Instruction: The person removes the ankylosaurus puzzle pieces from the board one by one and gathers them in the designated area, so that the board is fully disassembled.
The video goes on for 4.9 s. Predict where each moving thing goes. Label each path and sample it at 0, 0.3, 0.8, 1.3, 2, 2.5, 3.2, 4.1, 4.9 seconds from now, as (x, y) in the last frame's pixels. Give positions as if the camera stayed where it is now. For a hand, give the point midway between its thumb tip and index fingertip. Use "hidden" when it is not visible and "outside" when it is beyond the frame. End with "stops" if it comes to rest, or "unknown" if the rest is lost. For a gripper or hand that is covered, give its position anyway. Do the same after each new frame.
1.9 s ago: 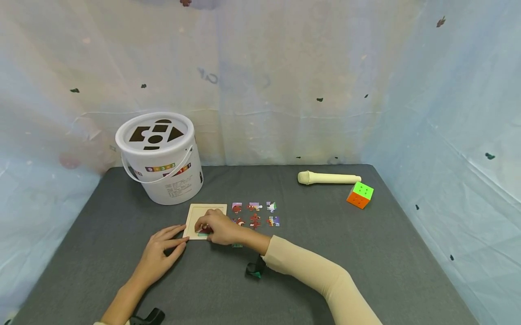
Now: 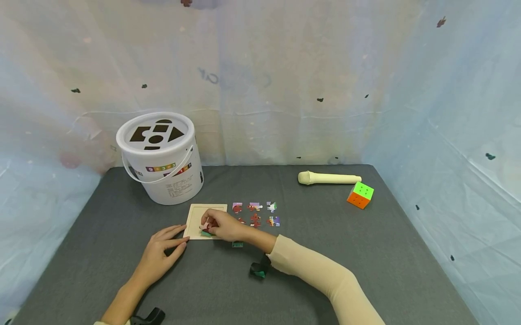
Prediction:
red and green puzzle edge piece: (207, 229) (211, 226) (237, 229) (256, 235) (255, 239) stops
right hand: (201, 229) (206, 226) (232, 227) (251, 237) (249, 240) (249, 240) (249, 241) (248, 229) (212, 221)

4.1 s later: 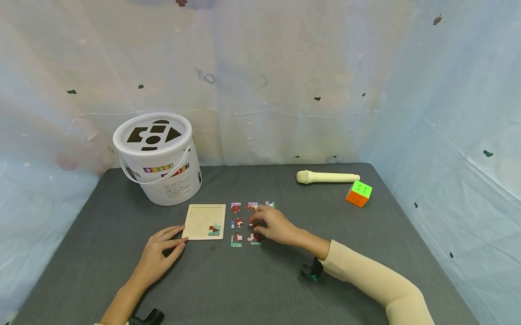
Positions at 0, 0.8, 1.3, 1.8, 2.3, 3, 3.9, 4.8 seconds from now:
red and green puzzle corner piece: (215, 230) (215, 230) (214, 231) (214, 231) (214, 230) (214, 230) (212, 230) (271, 236)
right hand: (247, 228) (210, 222) (206, 229) (206, 228) (208, 231) (206, 232) (206, 225) (267, 230)

